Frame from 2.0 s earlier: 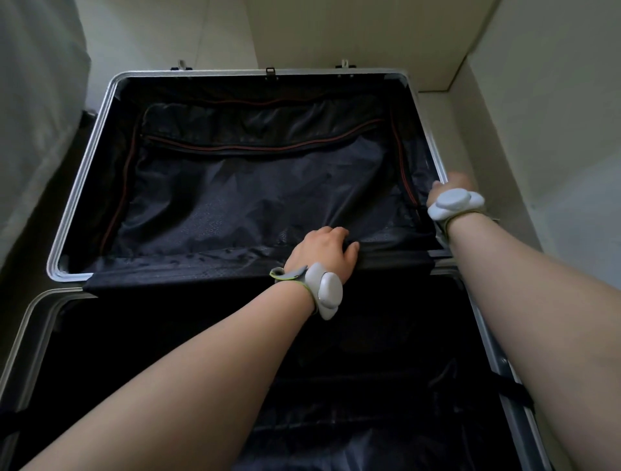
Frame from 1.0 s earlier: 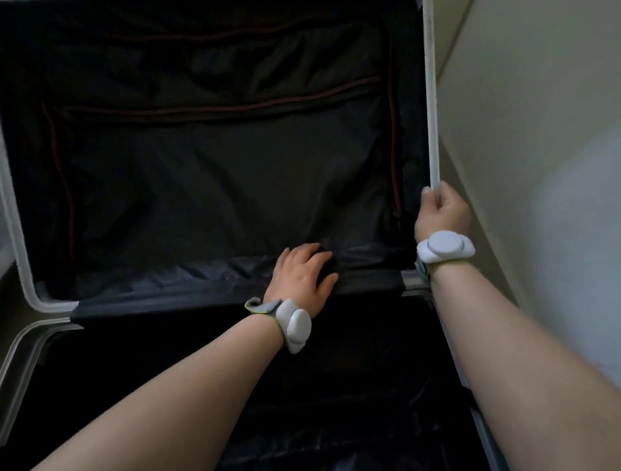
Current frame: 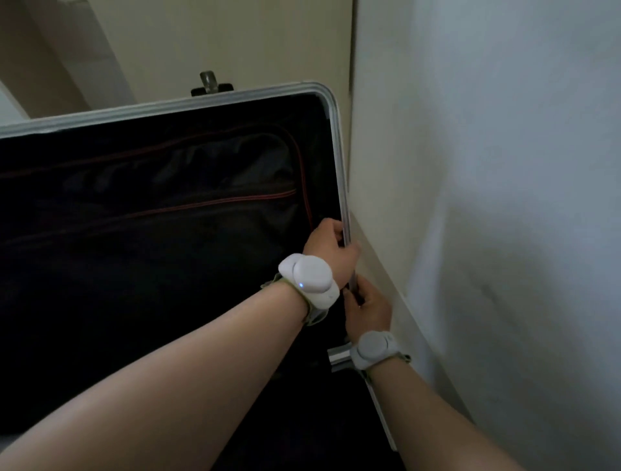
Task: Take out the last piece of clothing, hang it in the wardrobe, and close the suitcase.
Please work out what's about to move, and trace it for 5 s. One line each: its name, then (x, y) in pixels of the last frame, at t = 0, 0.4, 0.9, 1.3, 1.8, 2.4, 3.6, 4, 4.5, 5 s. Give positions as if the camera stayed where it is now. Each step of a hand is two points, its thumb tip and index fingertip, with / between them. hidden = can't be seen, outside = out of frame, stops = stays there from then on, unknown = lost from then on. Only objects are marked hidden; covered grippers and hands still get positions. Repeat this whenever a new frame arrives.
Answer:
silver hard-shell suitcase: (189, 291) (174, 295) (99, 347) outside outside outside outside hidden hidden hidden
left hand: (356, 235)/(346, 227) (371, 228)/(358, 249) (349, 220)/(362, 199) (267, 250)/(282, 184) (308, 450)/(348, 387) outside/(390, 448) unknown
right hand: (345, 290)/(338, 282) (390, 245)/(387, 220) (393, 190)/(394, 161) (437, 277)/(438, 243) outside outside outside/(172, 414) unknown

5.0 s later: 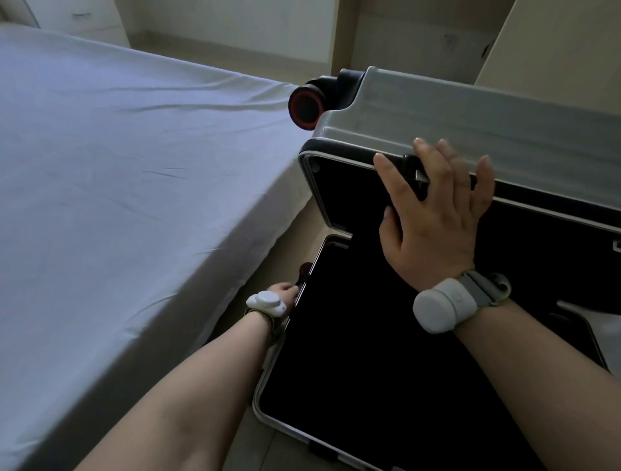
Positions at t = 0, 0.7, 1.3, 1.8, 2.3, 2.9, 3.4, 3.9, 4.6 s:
silver hard-shell suitcase: (456, 267) (522, 273) (528, 347) (475, 368) (472, 378) (440, 361) (441, 363) (442, 363) (472, 380)
left hand: (298, 290)/(304, 294) (406, 199)/(421, 193) (409, 371)/(421, 376) (369, 450)/(369, 443) outside outside outside outside (323, 456)/(333, 453)
right hand: (398, 198)/(387, 148) (429, 195)/(432, 132) (471, 425)/(443, 389) outside outside outside outside outside outside

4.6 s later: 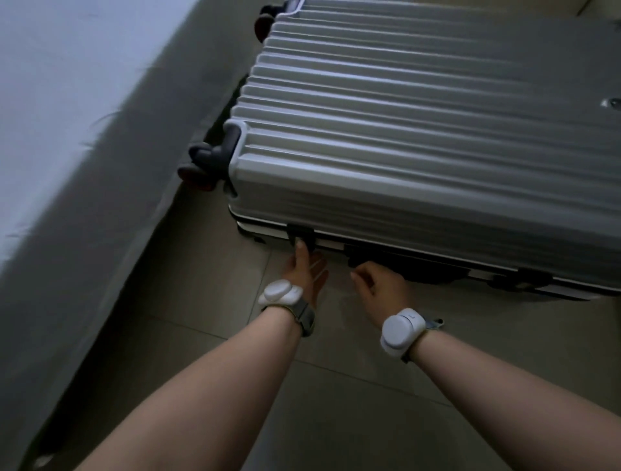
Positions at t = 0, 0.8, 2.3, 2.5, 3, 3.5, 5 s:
silver hard-shell suitcase: (432, 146) (415, 154) (453, 141) (479, 115) (530, 72) (518, 90) (566, 46)
left hand: (300, 240)/(314, 245) (297, 241)/(315, 249) (369, 231)/(375, 234) (387, 155)/(392, 160) outside outside outside
right hand: (352, 272)/(352, 274) (353, 272)/(352, 275) (440, 247)/(440, 261) (482, 169)/(484, 187) outside outside/(607, 42) outside

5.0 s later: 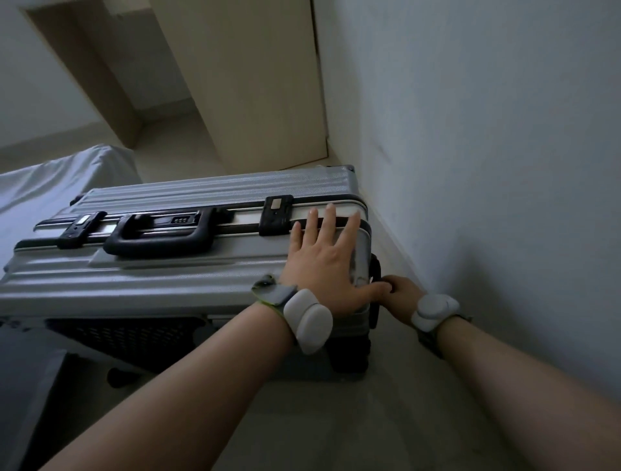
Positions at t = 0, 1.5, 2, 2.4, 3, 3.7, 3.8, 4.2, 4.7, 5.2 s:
silver hard-shell suitcase: (199, 262) outside outside outside outside (26, 36) (29, 29) (55, 32) (76, 28) (74, 25)
left hand: (389, 285)/(358, 206) outside outside outside outside outside outside/(2, 69) outside/(21, 75) (27, 68)/(33, 59) (48, 58)/(49, 53)
right hand: (363, 288)/(373, 297) outside/(146, 19) outside outside (53, 82)/(108, 32) (47, 54)/(86, 35) (53, 58)/(96, 30) (75, 52)/(113, 37) (91, 47)/(110, 41) (85, 38)/(109, 35)

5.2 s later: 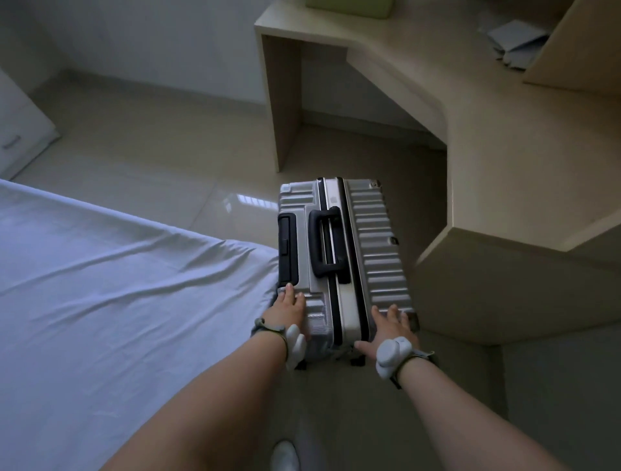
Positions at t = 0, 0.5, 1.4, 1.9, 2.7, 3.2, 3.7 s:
silver hard-shell suitcase: (342, 264) (334, 194) (272, 108) (226, 83) (165, 50) (130, 27) (109, 15)
left hand: (304, 326)/(300, 287) (308, 243)/(302, 215) (285, 147)/(269, 133) (248, 118)/(232, 109) (185, 76)/(171, 70) (144, 51)/(136, 47) (126, 34)/(116, 30)
right hand: (356, 341)/(374, 303) (354, 245)/(368, 219) (302, 137)/(310, 116) (268, 104)/(264, 87) (201, 65)/(199, 52) (165, 42)/(162, 29) (142, 27)/(141, 16)

